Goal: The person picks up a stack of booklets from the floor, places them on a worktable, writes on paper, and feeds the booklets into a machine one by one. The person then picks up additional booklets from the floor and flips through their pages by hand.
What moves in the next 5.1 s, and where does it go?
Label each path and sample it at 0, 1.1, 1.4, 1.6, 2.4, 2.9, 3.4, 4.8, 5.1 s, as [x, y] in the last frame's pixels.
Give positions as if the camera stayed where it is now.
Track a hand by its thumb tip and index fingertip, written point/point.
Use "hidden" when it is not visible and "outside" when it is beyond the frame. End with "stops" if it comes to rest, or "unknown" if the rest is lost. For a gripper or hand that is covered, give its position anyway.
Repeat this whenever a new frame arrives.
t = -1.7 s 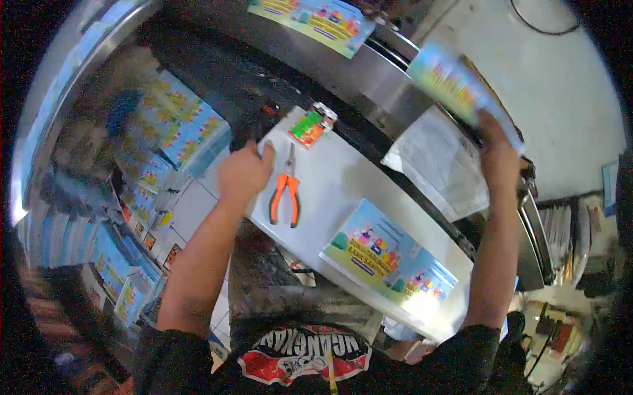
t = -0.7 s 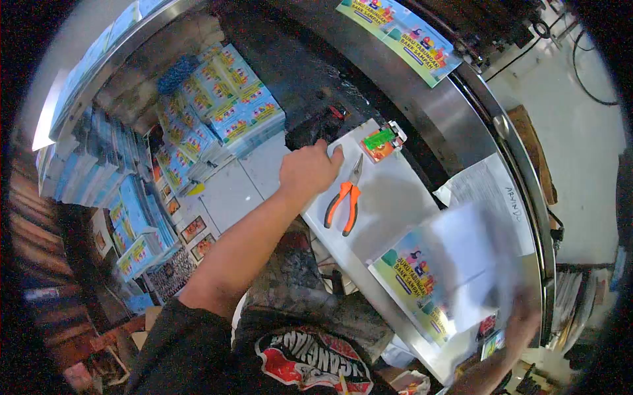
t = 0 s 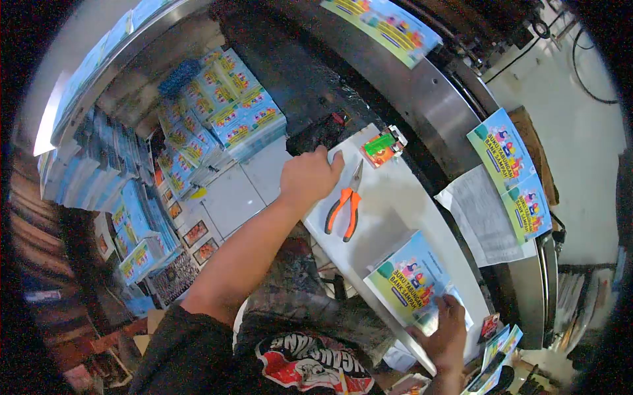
blue and yellow booklet: [417, 288] [578, 138] [508, 171] [508, 171] [508, 171] [508, 171] hidden hidden hidden
blue and yellow booklet: hidden [421, 292] [421, 292] [419, 288] [594, 158] [510, 172] [510, 172] hidden hidden
blue and yellow booklet: hidden hidden hidden hidden [422, 290] [418, 285] [434, 286] [397, 36] [397, 36]
blue and yellow booklet: hidden hidden hidden hidden hidden hidden hidden [427, 294] [580, 143]
right hand: [415, 329]/[438, 301] [575, 210]/[584, 187] [477, 257]/[482, 245] [414, 332]/[436, 301] [582, 224]/[591, 197] [422, 325]/[443, 301] [485, 318]/[484, 307] [476, 315]/[477, 311] [585, 214]/[594, 189]

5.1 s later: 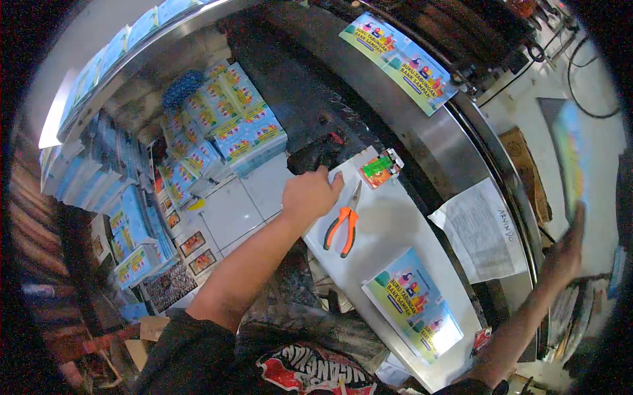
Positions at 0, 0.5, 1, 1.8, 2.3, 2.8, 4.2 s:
blue and yellow booklet: [568, 163] [502, 194] [502, 194] [502, 194] [502, 194] hidden hidden
blue and yellow booklet: [414, 305] [409, 300] [417, 305] [506, 202] [506, 202] [506, 202] hidden
blue and yellow booklet: hidden hidden hidden [414, 303] [417, 300] [589, 174] [400, 58]
right hand: [573, 229]/[581, 204] [413, 343]/[435, 317] [436, 340]/[443, 326] [454, 295]/[462, 280] [416, 342]/[428, 322] [572, 241]/[587, 218] [427, 337]/[434, 319]

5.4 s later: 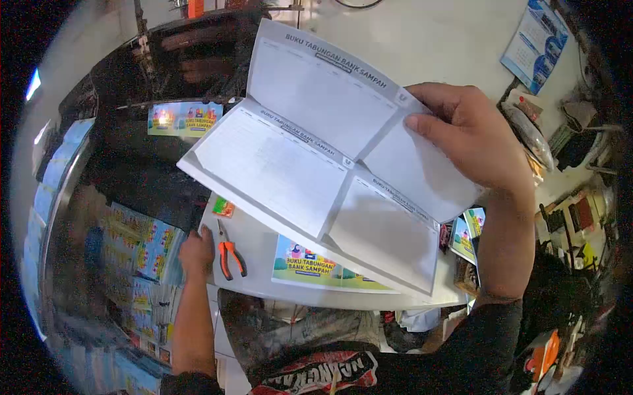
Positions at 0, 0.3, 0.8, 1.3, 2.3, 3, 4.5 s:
blue and yellow booklet: [341, 160] [342, 154] [330, 149] [373, 60] [315, 150] [315, 150] hidden
blue and yellow booklet: [328, 271] [328, 271] [328, 271] [328, 271] [328, 271] [317, 263] [181, 128]
right hand: [418, 123]/[402, 105] [412, 118]/[398, 100] [398, 115]/[385, 90] [403, 65]/[394, 46] [324, 279]/[315, 250] [359, 294]/[355, 267] [377, 253]/[371, 245]

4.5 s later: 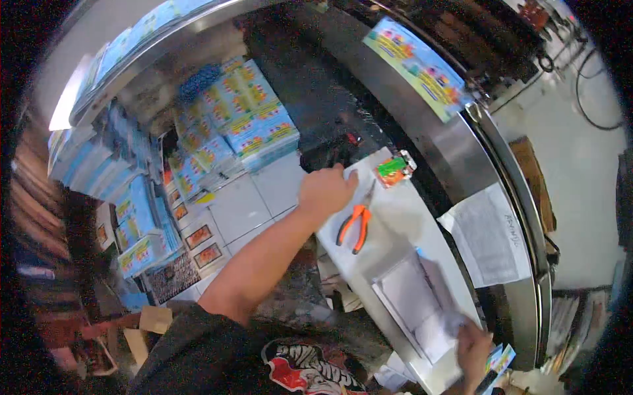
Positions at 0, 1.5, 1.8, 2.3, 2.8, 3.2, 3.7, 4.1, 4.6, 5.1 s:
blue and yellow booklet: [423, 302] [416, 66] [416, 66] [416, 66] [416, 66] hidden hidden hidden hidden hidden
blue and yellow booklet: hidden [439, 304] [598, 182] [409, 60] [409, 60] [409, 60] [409, 60] [409, 60] hidden hidden
blue and yellow booklet: hidden hidden [423, 304] [416, 299] [417, 304] [582, 159] [412, 64] stops
blue and yellow booklet: hidden hidden hidden hidden hidden [421, 304] [414, 300] [417, 303] [597, 192] [510, 202]
right hand: [461, 334]/[463, 323] [456, 331]/[460, 320] [581, 256]/[591, 234] [424, 331]/[444, 307] [436, 338]/[451, 323] [576, 235]/[585, 210] [429, 327]/[442, 309] [412, 337]/[426, 321] [576, 262]/[589, 248] [445, 313]/[461, 293]

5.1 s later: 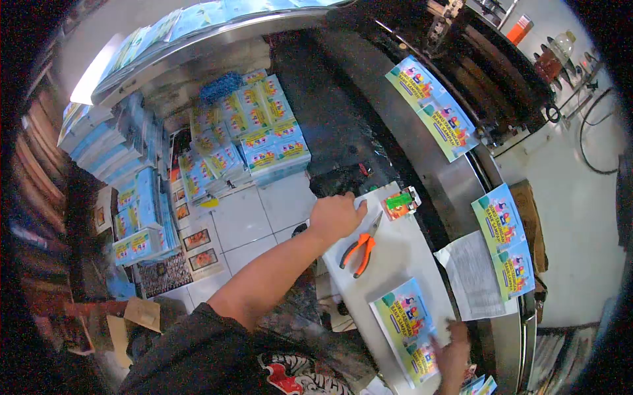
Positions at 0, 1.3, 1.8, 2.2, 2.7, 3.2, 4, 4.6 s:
blue and yellow booklet: hidden [410, 329] [412, 323] [493, 289] [504, 240] stops
blue and yellow booklet: hidden hidden hidden [409, 331] [409, 331] [406, 321] [548, 228] [433, 108]
right hand: [433, 339]/[450, 322] [465, 308]/[469, 298] [398, 360]/[419, 342] [523, 328]/[527, 320] [486, 291]/[488, 277] [400, 359]/[428, 332] [546, 267]/[556, 248] [399, 357]/[429, 330]

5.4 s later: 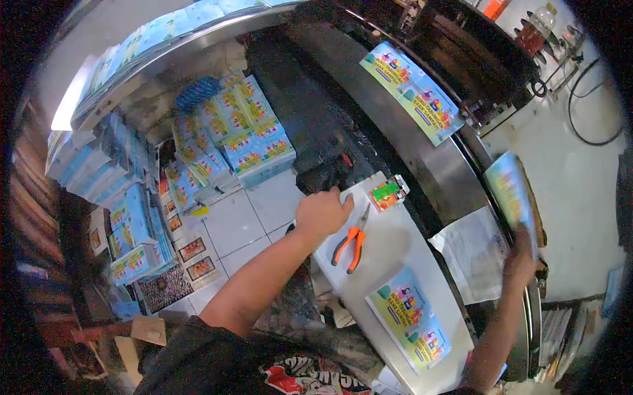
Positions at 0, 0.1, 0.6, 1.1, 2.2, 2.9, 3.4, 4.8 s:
blue and yellow booklet: [512, 200] [501, 221] [492, 203] [492, 203] [492, 203] hidden hidden hidden
blue and yellow booklet: [409, 320] [409, 320] [407, 313] [494, 276] [411, 86] [411, 86] [411, 86] hidden
blue and yellow booklet: hidden hidden hidden [410, 322] [410, 313] [521, 206] [502, 225] [502, 225]
blue and yellow booklet: hidden hidden hidden hidden hidden [410, 322] [408, 312] [498, 219]
right hand: [520, 243]/[522, 226] [495, 254]/[495, 241] [402, 354]/[423, 326] [528, 308]/[531, 297] [405, 350]/[423, 330] [523, 252]/[523, 229] [401, 352]/[425, 324] [400, 354]/[427, 325]

